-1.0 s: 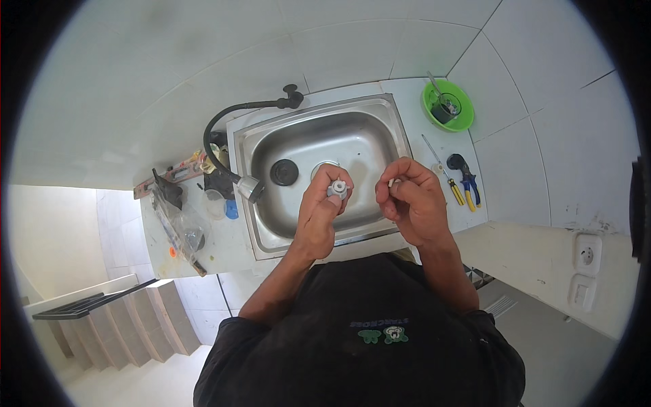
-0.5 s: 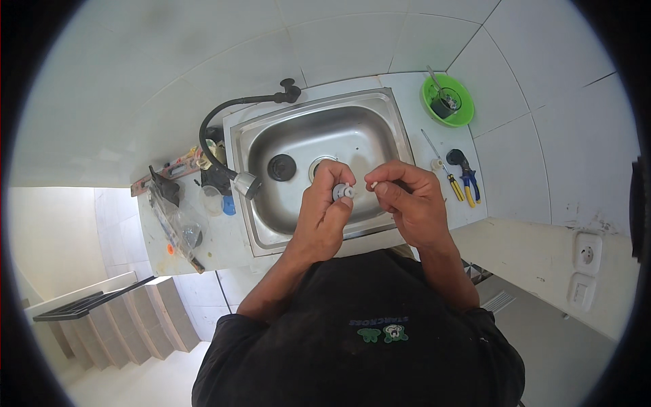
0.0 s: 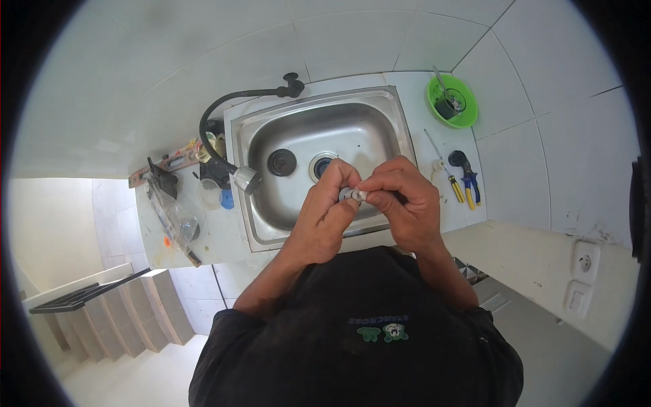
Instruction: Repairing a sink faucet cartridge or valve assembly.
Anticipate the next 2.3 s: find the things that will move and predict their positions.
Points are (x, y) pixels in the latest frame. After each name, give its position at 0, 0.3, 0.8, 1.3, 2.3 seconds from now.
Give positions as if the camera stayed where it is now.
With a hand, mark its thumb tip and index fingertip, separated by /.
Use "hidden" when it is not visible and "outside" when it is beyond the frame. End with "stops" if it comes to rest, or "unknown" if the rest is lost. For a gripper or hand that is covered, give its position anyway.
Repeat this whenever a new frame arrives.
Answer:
left hand: (350, 203)/(354, 186) (351, 201)/(354, 186) (353, 201)/(360, 189) (351, 189)/(364, 185) (341, 210)/(358, 192)
right hand: (369, 195)/(365, 186) (366, 196)/(364, 186) (369, 200)/(365, 186) (371, 200)/(367, 183) (414, 177)/(396, 166)

